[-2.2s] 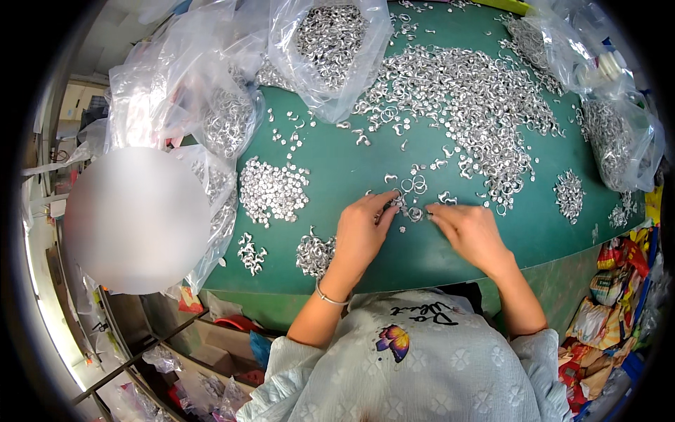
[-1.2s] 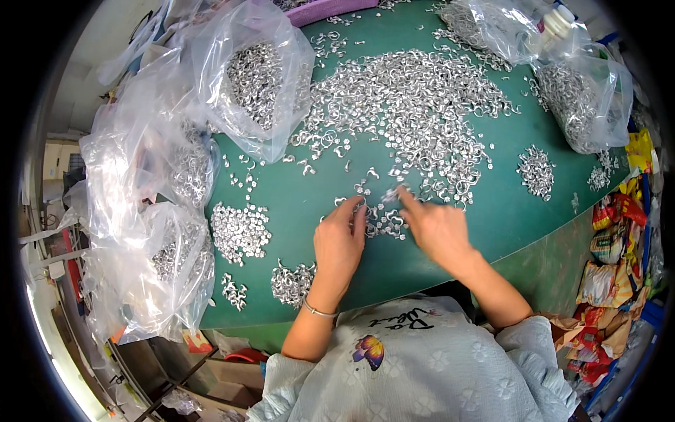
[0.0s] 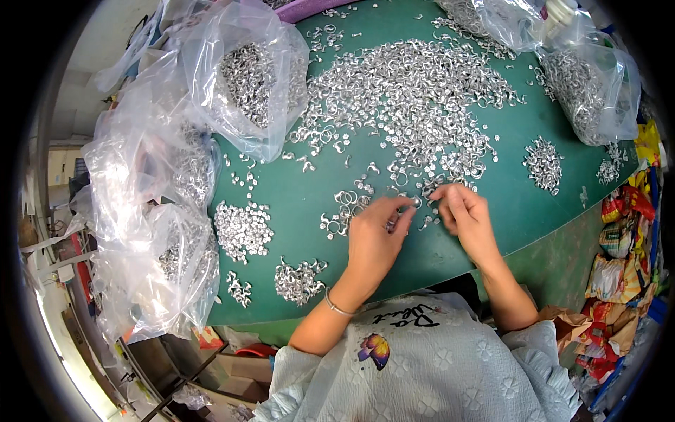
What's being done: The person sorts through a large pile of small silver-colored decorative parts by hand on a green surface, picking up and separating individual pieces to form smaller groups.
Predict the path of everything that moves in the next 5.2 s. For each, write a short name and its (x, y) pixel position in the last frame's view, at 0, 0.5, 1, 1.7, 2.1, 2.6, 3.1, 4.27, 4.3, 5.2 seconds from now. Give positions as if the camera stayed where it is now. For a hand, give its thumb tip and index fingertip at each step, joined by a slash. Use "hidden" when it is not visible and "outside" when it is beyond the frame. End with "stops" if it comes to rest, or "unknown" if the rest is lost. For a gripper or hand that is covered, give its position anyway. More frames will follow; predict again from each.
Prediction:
handful of silver parts: (391, 222) hidden hidden (353, 194) (354, 201) hidden hidden (398, 242) (397, 244) (395, 235)
handful of curved silver pieces: hidden hidden (465, 182) hidden hidden hidden hidden (456, 239) (457, 241) (481, 215)
left hand: (414, 214)/(412, 202) (391, 194)/(386, 183) (388, 176)/(384, 167) (371, 192)/(367, 186) (364, 198)/(358, 190) (388, 193)/(384, 186) (365, 201)/(371, 195) (415, 235)/(409, 224) (414, 233)/(413, 230) (416, 223)/(422, 221)
right hand: (440, 191)/(436, 198) (419, 179)/(424, 170) (461, 160)/(451, 165) (431, 160)/(432, 157) (414, 167)/(418, 164) (414, 166)/(417, 159) (472, 170)/(463, 179) (428, 238)/(427, 230) (427, 243)/(425, 235) (485, 193)/(478, 203)

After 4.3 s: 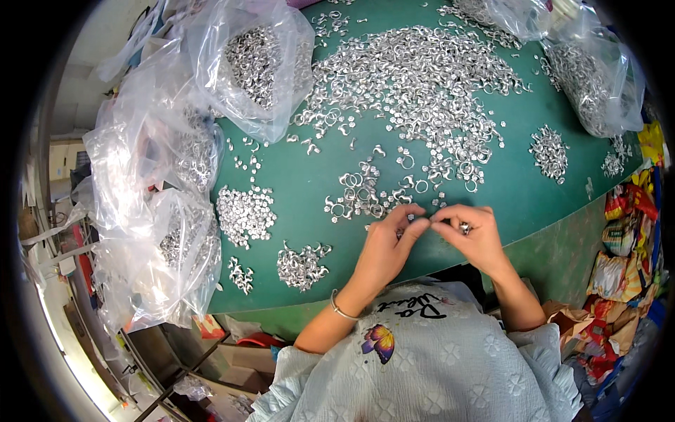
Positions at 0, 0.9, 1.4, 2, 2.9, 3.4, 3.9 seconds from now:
handful of silver parts: (403, 228) (401, 219) hidden hidden hidden (386, 213) (394, 221)
handful of curved silver pieces: (464, 227) (488, 200) hidden hidden hidden (496, 180) hidden
left hand: (420, 217)/(419, 214) (422, 208)/(428, 206) (424, 178)/(422, 170) (415, 189)/(411, 178) (399, 173)/(403, 178) (387, 189)/(402, 198) (403, 199)/(418, 195)
right hand: (433, 228)/(431, 219) (493, 177)/(485, 187) (448, 188)/(449, 178) (444, 180)/(445, 172) (447, 180)/(453, 175) (487, 158)/(476, 158) (459, 173)/(458, 166)

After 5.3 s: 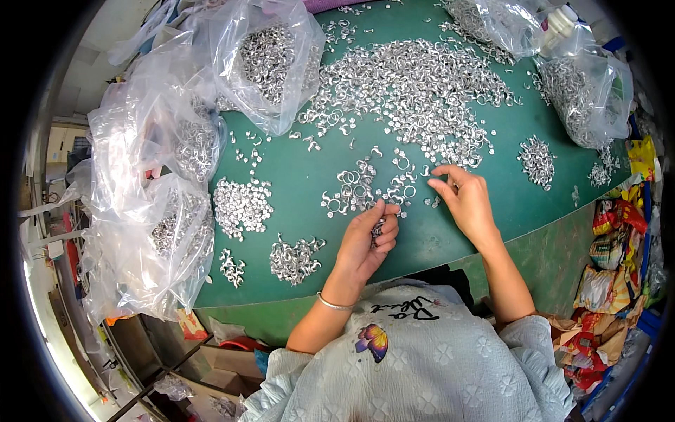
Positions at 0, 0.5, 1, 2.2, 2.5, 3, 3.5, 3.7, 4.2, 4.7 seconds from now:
handful of silver parts: (378, 229) (405, 202) hidden (386, 169) (359, 220) (370, 241) (351, 257) (316, 260) (250, 267) (295, 253)
handful of curved silver pieces: hidden (473, 188) (483, 185) (467, 206) (462, 211) (434, 228) (516, 214) (526, 197) (545, 160) hidden
left hand: (375, 201)/(395, 208) (424, 199)/(418, 194) (416, 183)/(418, 180) (402, 163)/(398, 168) (355, 185)/(357, 206) (361, 214)/(375, 212) (337, 223)/(348, 231) (296, 230)/(307, 244) (229, 256)/(244, 246) (293, 244)/(288, 234)
right hand: (436, 179)/(441, 179) (451, 175)/(452, 175) (454, 178)/(449, 176) (480, 178)/(465, 182) (463, 180)/(455, 174) (443, 196)/(425, 195) (523, 182)/(512, 194) (551, 147)/(549, 152) (562, 151)/(553, 144) (479, 190)/(477, 178)

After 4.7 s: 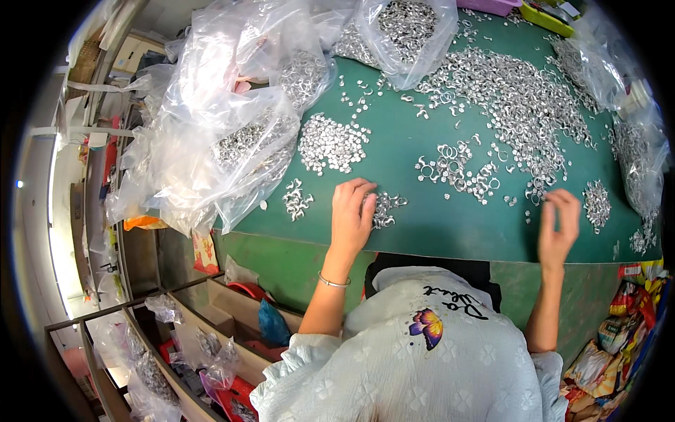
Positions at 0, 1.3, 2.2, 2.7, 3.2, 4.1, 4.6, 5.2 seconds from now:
left hand: (371, 195)/(369, 184) (509, 100)/(513, 83) (466, 191)/(483, 168) (450, 181)/(461, 165) (429, 138)/(434, 124) (478, 187)/(482, 180) (477, 188)/(480, 176) (504, 209)/(519, 187)
right hand: (549, 205)/(550, 194) (503, 125)/(516, 100) (510, 202)/(507, 180) (531, 195)/(535, 181) (506, 168)/(509, 160) (517, 188)/(517, 179) (510, 190)/(511, 183) (526, 198)/(511, 192)

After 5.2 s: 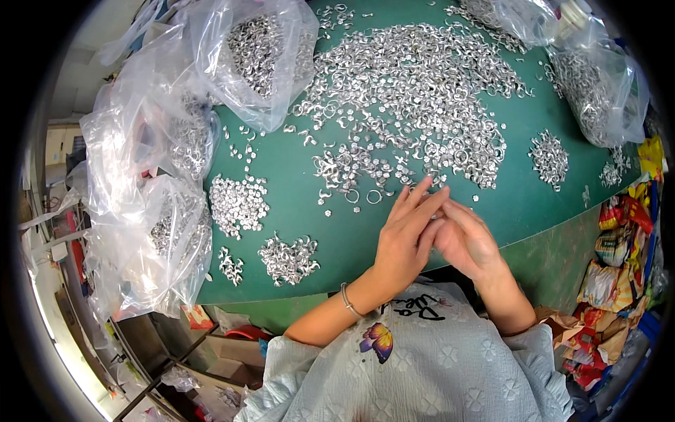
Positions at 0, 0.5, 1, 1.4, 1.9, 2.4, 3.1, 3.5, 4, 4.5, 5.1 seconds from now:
small bunch of silver pieces: hidden (492, 190) (479, 191) hidden hidden hidden (491, 188) hidden hidden hidden hidden
left hand: (429, 217)/(438, 189) (440, 190)/(439, 176) (401, 175)/(402, 165) (423, 178)/(420, 165) (395, 169)/(399, 165) (420, 171)/(419, 163) (430, 170)/(430, 163) (381, 156)/(390, 160) (405, 161)/(395, 154) (392, 157)/(395, 152) (387, 153)/(386, 141)
right hand: (453, 195)/(433, 194) (471, 178)/(468, 174) (456, 184)/(455, 177) (454, 181)/(456, 175) (454, 180)/(456, 173) (455, 165)/(457, 162) (472, 175)/(472, 172) (450, 166)/(447, 155) (439, 155)/(442, 150) (430, 147)/(415, 158) (419, 155)/(418, 144)

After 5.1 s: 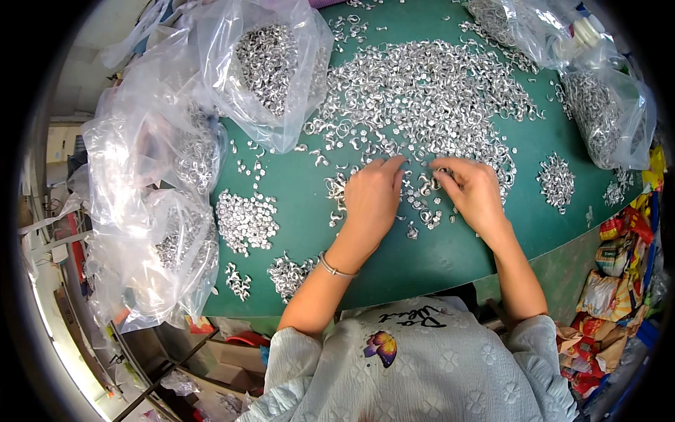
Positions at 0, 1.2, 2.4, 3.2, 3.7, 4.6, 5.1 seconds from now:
small bunch of silver rings: hidden (378, 174) (372, 225) (369, 223) (368, 222) (364, 231) hidden
small bunch of silver pieces: hidden (418, 175) hidden hidden hidden hidden (412, 220)
left hand: (401, 174)/(400, 162) (407, 170)/(405, 161) (363, 214)/(374, 210) (392, 215)/(380, 205) (385, 209)/(383, 211) (384, 224)/(386, 207) (398, 219)/(400, 211)
right hand: (432, 178)/(432, 166) (416, 149)/(406, 166) (435, 198)/(442, 193) (415, 196)/(415, 189) (427, 195)/(428, 186) (436, 191)/(429, 196) (411, 183)/(396, 202)

